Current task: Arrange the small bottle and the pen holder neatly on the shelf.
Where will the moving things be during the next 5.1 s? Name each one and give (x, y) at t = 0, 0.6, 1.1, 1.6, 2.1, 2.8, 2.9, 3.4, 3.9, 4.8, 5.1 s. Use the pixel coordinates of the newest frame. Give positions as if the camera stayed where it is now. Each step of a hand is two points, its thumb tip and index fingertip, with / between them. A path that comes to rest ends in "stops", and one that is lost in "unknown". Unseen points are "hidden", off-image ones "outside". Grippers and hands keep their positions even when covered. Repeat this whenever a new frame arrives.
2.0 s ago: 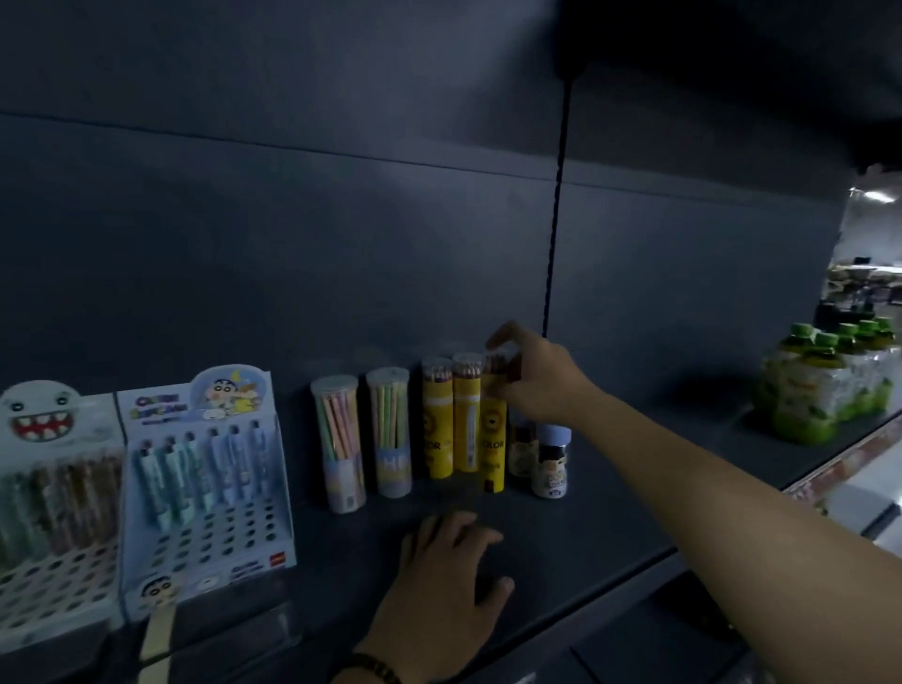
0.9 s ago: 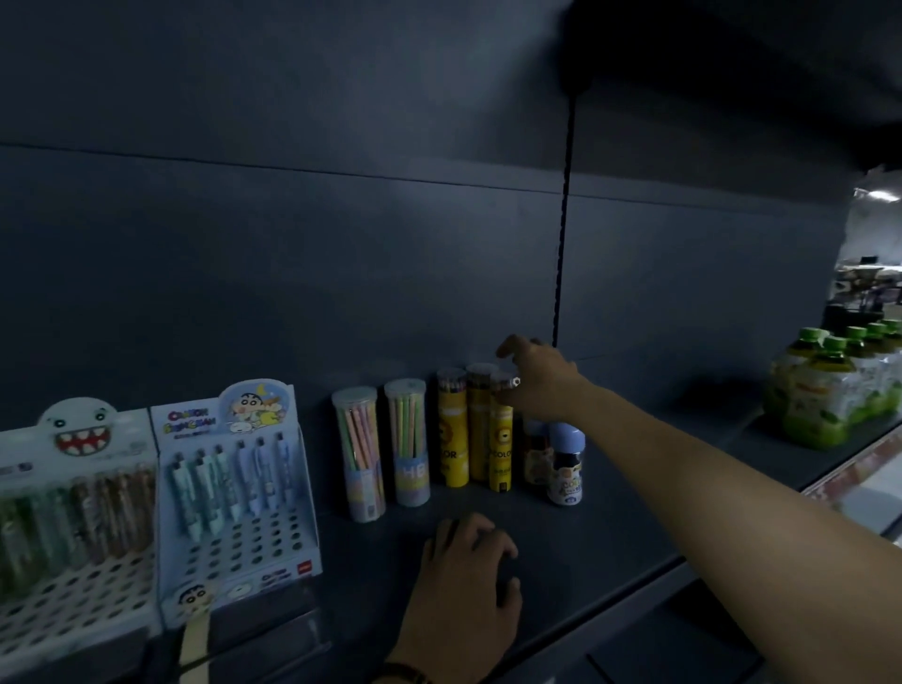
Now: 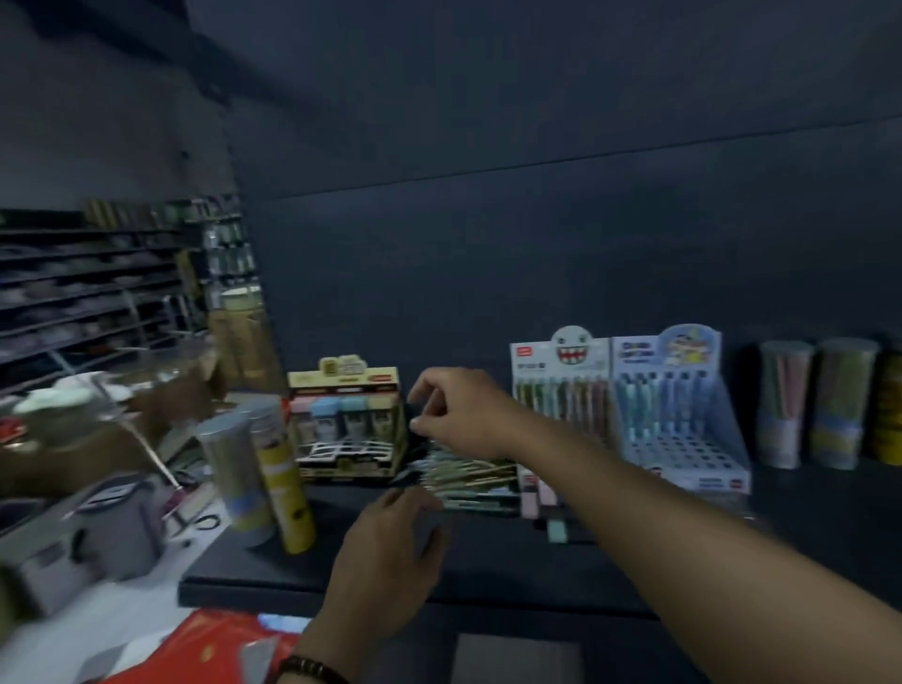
yellow colored-pencil tube: hidden hidden (294, 444) (342, 443) (451, 422) (814, 388) (883, 385) outside outside stops
left hand: (445, 526)/(447, 510) (371, 555)/(351, 494) (374, 554)/(370, 515) (371, 553)/(369, 521) (466, 456)/(469, 450) (828, 431)/(822, 410) (898, 429)/(884, 405) outside outside outside (755, 499)/(759, 502)
right hand: (412, 419)/(414, 406) (309, 428)/(251, 400) (293, 429)/(298, 404) (341, 391)/(337, 373) (459, 355)/(441, 338) (830, 313)/(798, 282) (893, 314)/(864, 274) outside outside outside (725, 344)/(735, 366)

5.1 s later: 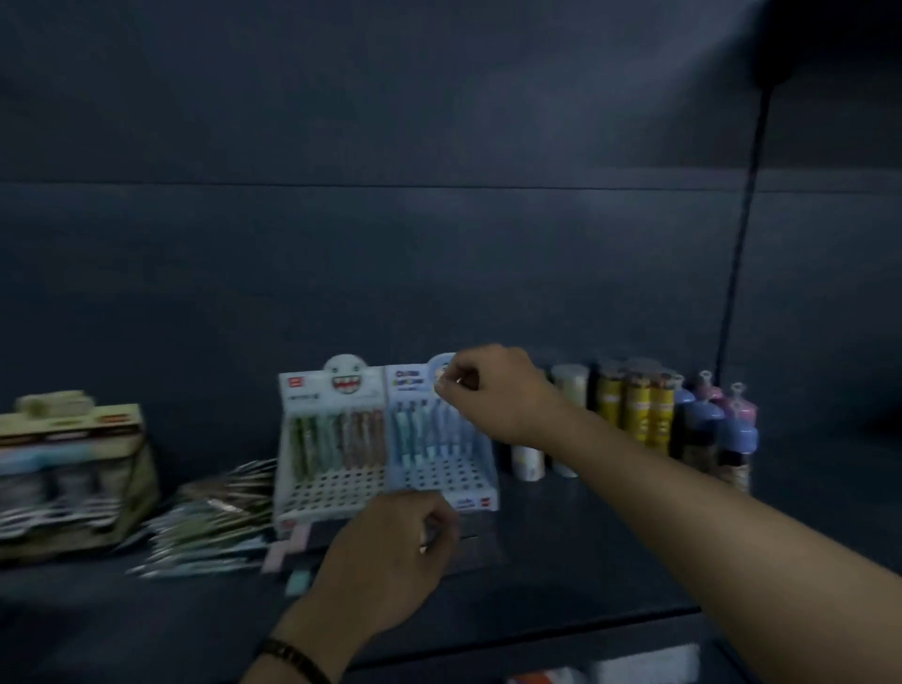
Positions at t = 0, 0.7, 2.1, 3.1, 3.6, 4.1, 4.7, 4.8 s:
yellow colored-pencil tube: outside outside (255, 427) (623, 445) (614, 423) stops
left hand: (459, 525)/(463, 528) outside (261, 455)/(254, 395) (620, 532)/(620, 492) (610, 505)/(611, 464) (607, 502)/(620, 459) (479, 538)/(489, 521) (410, 539)/(422, 522)
right hand: (438, 377)/(449, 397) outside (242, 416)/(256, 309) (619, 469)/(624, 453) (622, 470)/(626, 464) (631, 474)/(625, 471) (581, 471)/(586, 466) (523, 475)/(525, 471)

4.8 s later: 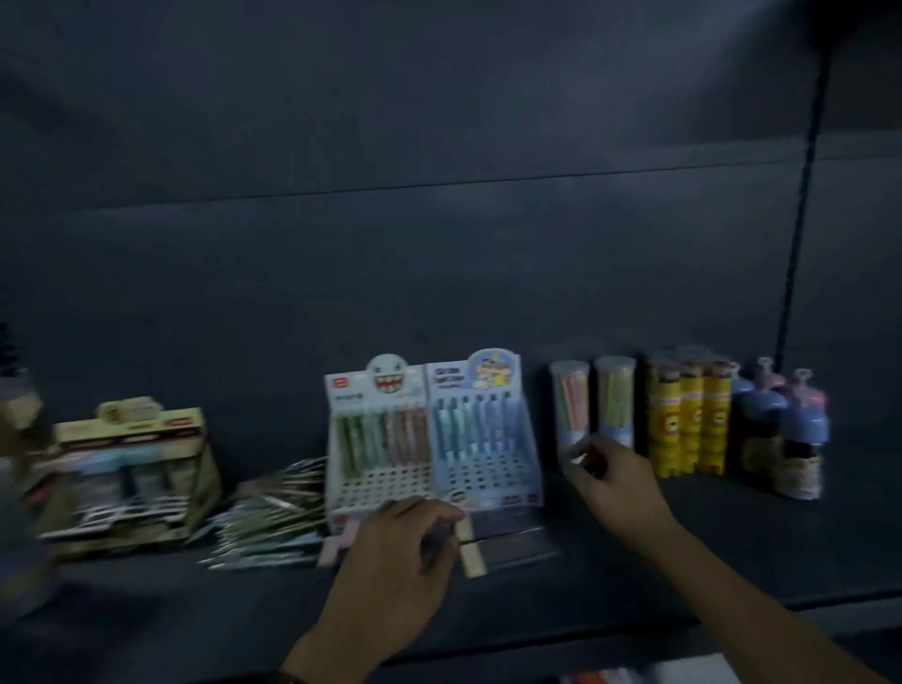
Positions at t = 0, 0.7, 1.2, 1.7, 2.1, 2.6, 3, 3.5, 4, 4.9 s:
clear tub of multicolored pencils: outside outside outside (19, 501) (98, 467) (347, 436) (553, 429) (644, 426) stops
left hand: (460, 534)/(471, 518) outside outside outside (140, 531)/(112, 497) (365, 491)/(365, 451) (572, 508)/(557, 449) (647, 518)/(630, 461) (648, 526)/(634, 478) (511, 534)/(520, 524)
right hand: (570, 470)/(573, 466) outside outside outside/(7, 428) (0, 428)/(76, 383) (323, 449)/(361, 415) (549, 453)/(560, 417) (633, 458)/(647, 422) (641, 463)/(659, 430) (548, 479)/(555, 481)

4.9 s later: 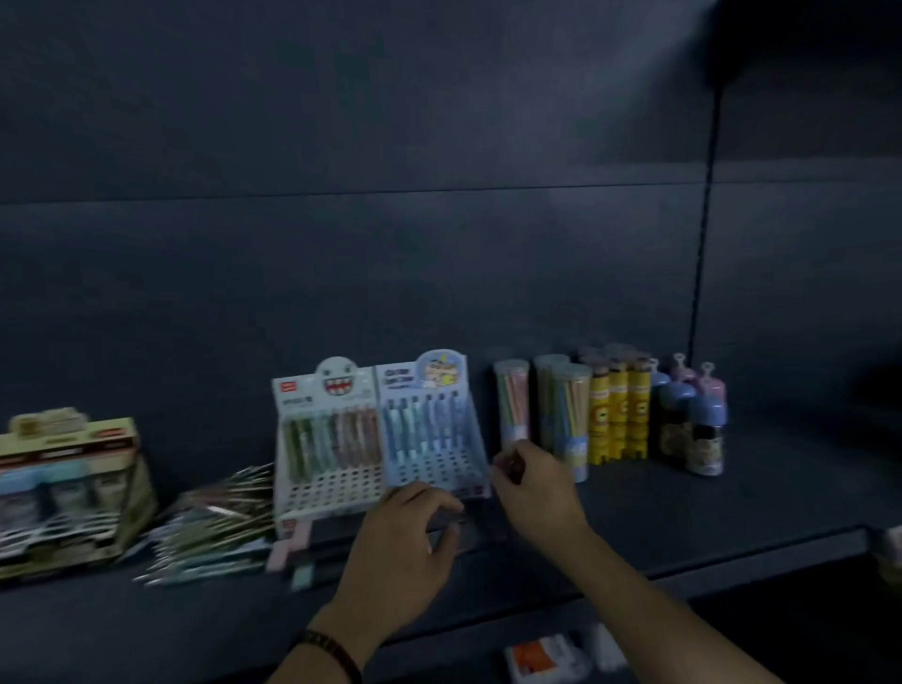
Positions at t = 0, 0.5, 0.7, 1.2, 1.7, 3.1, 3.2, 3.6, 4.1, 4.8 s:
clear tub of pastel pencils: outside outside outside outside outside (513, 423) (519, 426) (519, 423) (523, 421) (531, 417)
left hand: (458, 521)/(466, 511) outside outside outside outside (521, 429)/(511, 409) (526, 431)/(516, 413) (527, 427)/(517, 420) (541, 440)/(514, 394) (546, 440)/(509, 390)
right hand: (493, 469)/(499, 470) (63, 566)/(84, 552) outside outside outside (519, 470)/(533, 437) (529, 469)/(541, 447) (573, 456)/(597, 418) (580, 451)/(580, 436) (578, 449)/(577, 442)

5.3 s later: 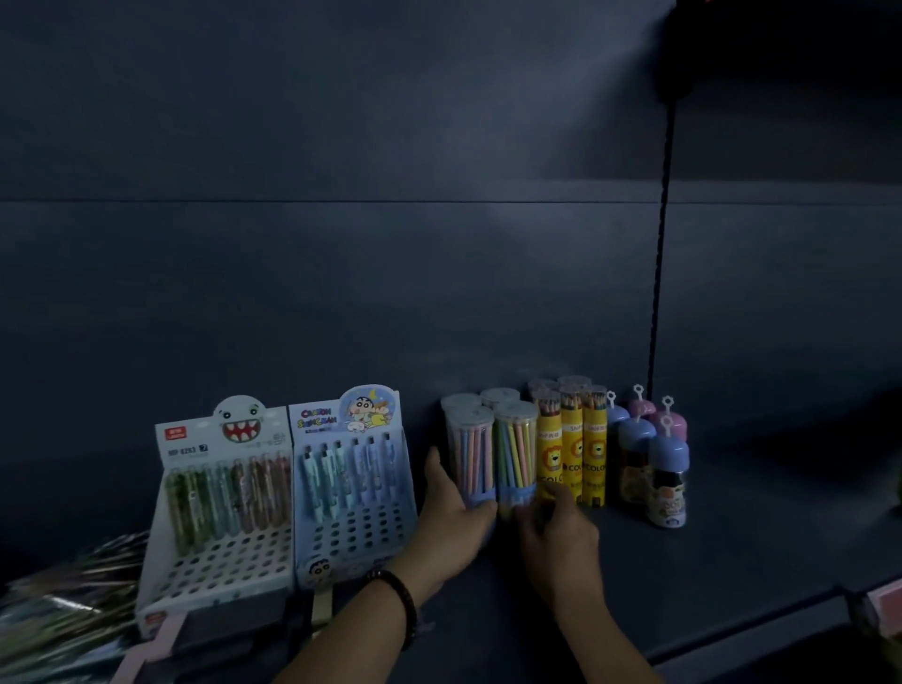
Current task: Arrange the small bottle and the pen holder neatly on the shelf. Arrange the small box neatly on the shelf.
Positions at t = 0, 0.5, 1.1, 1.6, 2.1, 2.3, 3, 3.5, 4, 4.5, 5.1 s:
small pink-capped pencil lead box: (221, 623) (221, 623) (221, 623) (208, 635) (167, 654) (67, 614) outside outside outside outside outside
left hand: (495, 499)/(436, 439) (216, 628)/(229, 604) outside/(117, 673) outside/(125, 661) outside/(119, 656) (26, 662)/(48, 643) outside outside outside outside outside
right hand: (525, 504)/(536, 491) (407, 569)/(408, 574) (202, 655)/(217, 603) (200, 657)/(224, 607) (207, 657)/(193, 647) (75, 632)/(60, 648) outside outside outside outside outside

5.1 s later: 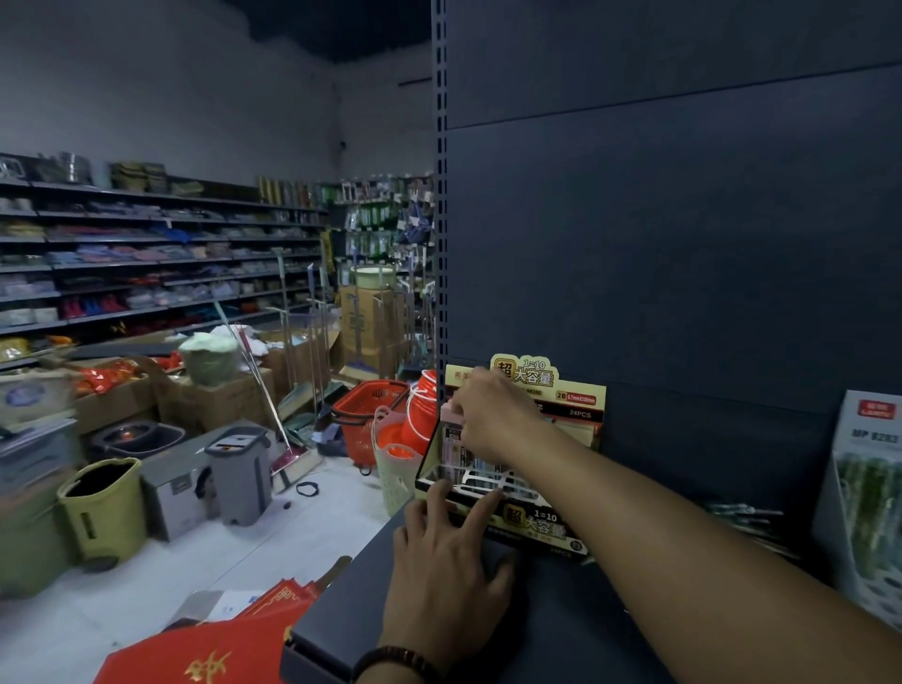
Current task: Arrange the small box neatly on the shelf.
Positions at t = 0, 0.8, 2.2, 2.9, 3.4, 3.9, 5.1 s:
small pink-capped pencil lead box: outside outside outside (571, 549) (463, 425) (456, 433) (450, 448)
left hand: (516, 556)/(499, 476) (504, 551)/(481, 499) outside (544, 545)/(560, 535) (524, 578)/(489, 488) stops
right hand: (474, 423)/(460, 404) outside outside (595, 513)/(590, 497) (480, 390)/(483, 399) (471, 404)/(470, 409) (504, 418)/(497, 409)

